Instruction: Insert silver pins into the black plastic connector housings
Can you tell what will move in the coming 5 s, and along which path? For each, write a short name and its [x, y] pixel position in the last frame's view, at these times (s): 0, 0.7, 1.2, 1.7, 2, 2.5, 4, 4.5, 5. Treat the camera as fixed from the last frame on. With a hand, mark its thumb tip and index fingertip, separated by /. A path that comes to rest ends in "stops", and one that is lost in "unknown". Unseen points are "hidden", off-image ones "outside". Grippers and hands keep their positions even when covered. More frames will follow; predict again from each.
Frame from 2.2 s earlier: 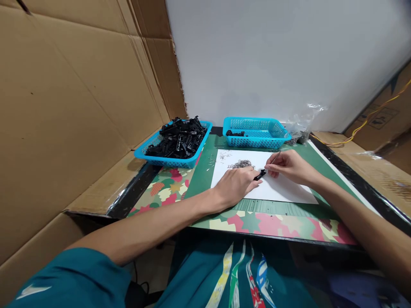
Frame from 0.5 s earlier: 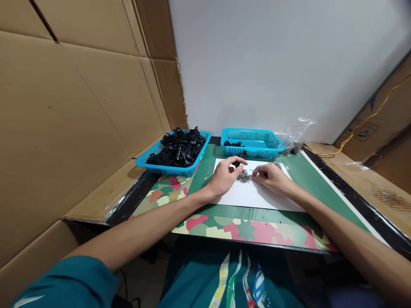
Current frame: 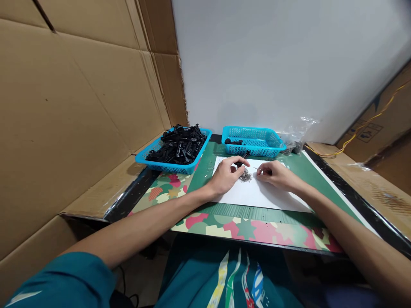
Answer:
black plastic connector housing: [239, 164] [254, 171] [246, 165] [246, 168] [247, 168] [246, 160] [253, 167] [253, 168] [257, 170]
thin metal pick tool: hidden hidden hidden hidden hidden [271, 185] [263, 196] [266, 196] [273, 185]
left hand: [246, 167]/[249, 167] [261, 176]/[257, 182] [258, 173]/[252, 177] [258, 175]/[252, 179] [258, 177]/[252, 180] [253, 171]/[248, 153] [257, 178]/[257, 173] [257, 179]/[259, 175] [257, 175]/[252, 191]

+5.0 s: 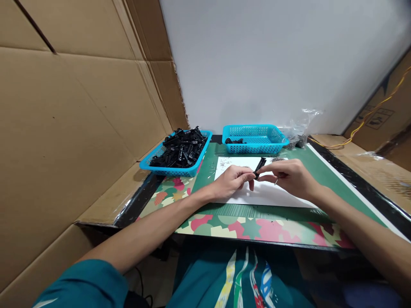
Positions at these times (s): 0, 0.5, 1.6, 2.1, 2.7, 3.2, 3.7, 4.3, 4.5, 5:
thin metal pick tool: [276, 181] [280, 176] [274, 179] [276, 180] [273, 179] [274, 178] [273, 182] [273, 187] stops
left hand: [258, 173]/[255, 189] [258, 170]/[259, 169] [256, 179]/[256, 173] [255, 176]/[256, 170] [253, 175]/[257, 171] [253, 175]/[256, 170] [253, 174]/[255, 169] [254, 174]/[253, 173] stops

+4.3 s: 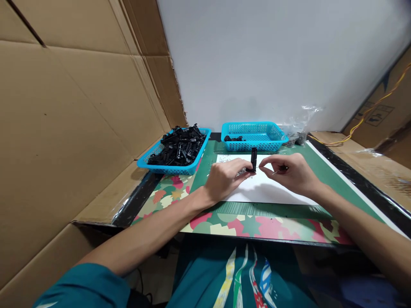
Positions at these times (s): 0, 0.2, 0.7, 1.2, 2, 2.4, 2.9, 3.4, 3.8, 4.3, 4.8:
black plastic connector housing: [254, 161] [253, 161] [255, 165] [258, 163] [259, 176] [265, 183] [265, 183] [261, 183] [260, 182] [255, 156] [232, 135]
thin metal pick tool: [272, 184] [272, 186] [271, 188] [274, 180] [274, 166] [273, 160] [264, 162] [264, 164] [265, 164] [285, 141] hidden
left hand: [253, 172]/[252, 171] [251, 172]/[252, 172] [250, 171]/[251, 172] [252, 173]/[252, 172] [260, 180]/[259, 175] [258, 186]/[258, 182] [257, 187]/[261, 183] [258, 185]/[261, 184] [256, 185]/[261, 184] [248, 159]/[246, 156] [233, 130]/[232, 129]
right hand: [263, 166]/[262, 171] [266, 170]/[260, 173] [263, 172]/[257, 175] [261, 172]/[256, 176] [264, 169]/[265, 175] [264, 160]/[268, 173] [253, 170]/[260, 179] [254, 171]/[262, 179] [255, 174]/[263, 181] [276, 149]/[283, 159] [267, 159]/[277, 168]

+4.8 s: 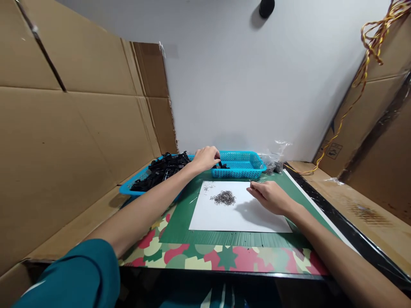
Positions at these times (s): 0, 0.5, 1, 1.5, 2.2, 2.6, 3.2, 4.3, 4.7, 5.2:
black plastic connector housing: hidden hidden [166, 163] [210, 174] [216, 190] [218, 200] [220, 207] [218, 208] [222, 200] [221, 185]
left hand: [220, 160]/[220, 159] [177, 163]/[176, 163] [166, 165]/[164, 167] [205, 171]/[208, 170] [220, 179]/[222, 179] [230, 192]/[232, 187] [234, 193]/[235, 200] [234, 195]/[232, 201] [231, 189]/[237, 188] [229, 198]/[228, 172]
right hand: [248, 188]/[257, 197] [251, 189]/[258, 198] [253, 190]/[254, 196] [249, 193]/[249, 195] [241, 193]/[243, 196] [237, 189]/[239, 190] [234, 196]/[236, 198] [232, 197]/[232, 197] [235, 197]/[235, 198] [238, 194]/[236, 196]

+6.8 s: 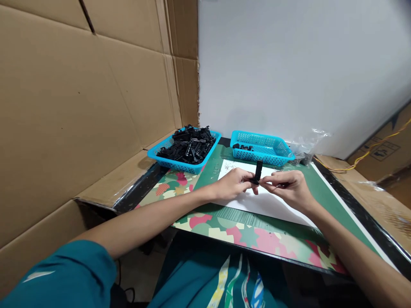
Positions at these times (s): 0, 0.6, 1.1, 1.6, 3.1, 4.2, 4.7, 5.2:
black plastic connector housing: [258, 173] [259, 171] [259, 172] [259, 173] [264, 185] [264, 190] [263, 191] [259, 190]
thin metal pick tool: hidden hidden hidden [277, 189] hidden hidden [270, 173] [266, 175]
left hand: [253, 185]/[258, 193] [256, 184]/[259, 193] [254, 186]/[258, 195] [254, 184]/[260, 192] [258, 196]/[260, 208] [256, 191]/[257, 189] [257, 192]/[256, 194] [256, 192]/[257, 194]
right hand: [263, 183]/[258, 186] [265, 181]/[260, 183] [265, 183]/[260, 184] [268, 181]/[261, 184] [269, 187]/[266, 191] [284, 162]/[283, 173] [262, 179]/[263, 184] [260, 182]/[261, 186]

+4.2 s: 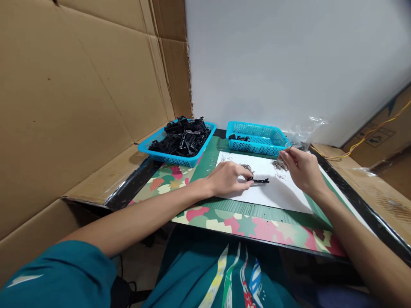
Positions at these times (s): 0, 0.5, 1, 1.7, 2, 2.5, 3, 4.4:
left hand: [252, 182]/[253, 180] [253, 183]/[252, 185] [252, 183]/[253, 185] [251, 184]/[247, 189] stops
right hand: [280, 152]/[279, 163] [258, 170]/[259, 175] [256, 173]/[256, 177] [257, 175]/[258, 179] [257, 175]/[258, 179] [257, 174]/[258, 178] [263, 174]/[276, 188] [268, 171]/[283, 182]

